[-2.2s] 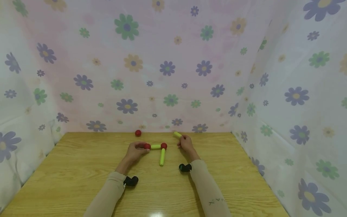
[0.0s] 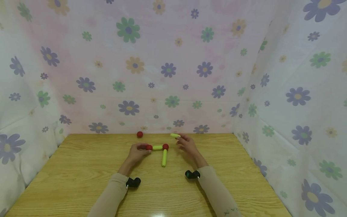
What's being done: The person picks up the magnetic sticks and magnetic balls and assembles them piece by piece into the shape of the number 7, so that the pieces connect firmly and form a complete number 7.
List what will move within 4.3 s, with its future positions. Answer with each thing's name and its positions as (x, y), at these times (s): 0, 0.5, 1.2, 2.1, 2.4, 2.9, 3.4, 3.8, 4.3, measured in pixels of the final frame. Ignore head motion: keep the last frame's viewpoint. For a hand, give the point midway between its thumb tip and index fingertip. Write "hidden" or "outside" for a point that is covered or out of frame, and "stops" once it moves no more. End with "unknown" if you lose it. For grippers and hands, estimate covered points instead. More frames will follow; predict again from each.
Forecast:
short yellow-green magnetic stick: (175, 136) (172, 143) (165, 168) (163, 172) stops
left hand: (152, 149) (152, 149) (152, 149) (152, 149) (152, 149) (152, 148) (152, 148) (151, 148) (145, 147)
right hand: (180, 136) (177, 141) (167, 166) (166, 171) stops

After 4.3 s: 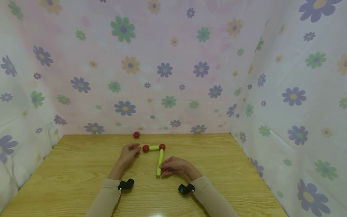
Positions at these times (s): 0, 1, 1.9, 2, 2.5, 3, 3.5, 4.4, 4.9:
red magnetic ball: (136, 135) (136, 135) (135, 140) (133, 142) (129, 148) (132, 152) (141, 159) (151, 175) (154, 179)
left hand: (142, 147) (137, 136) (139, 140) (137, 142) (132, 148) (135, 151) (144, 158) (156, 176) (158, 181)

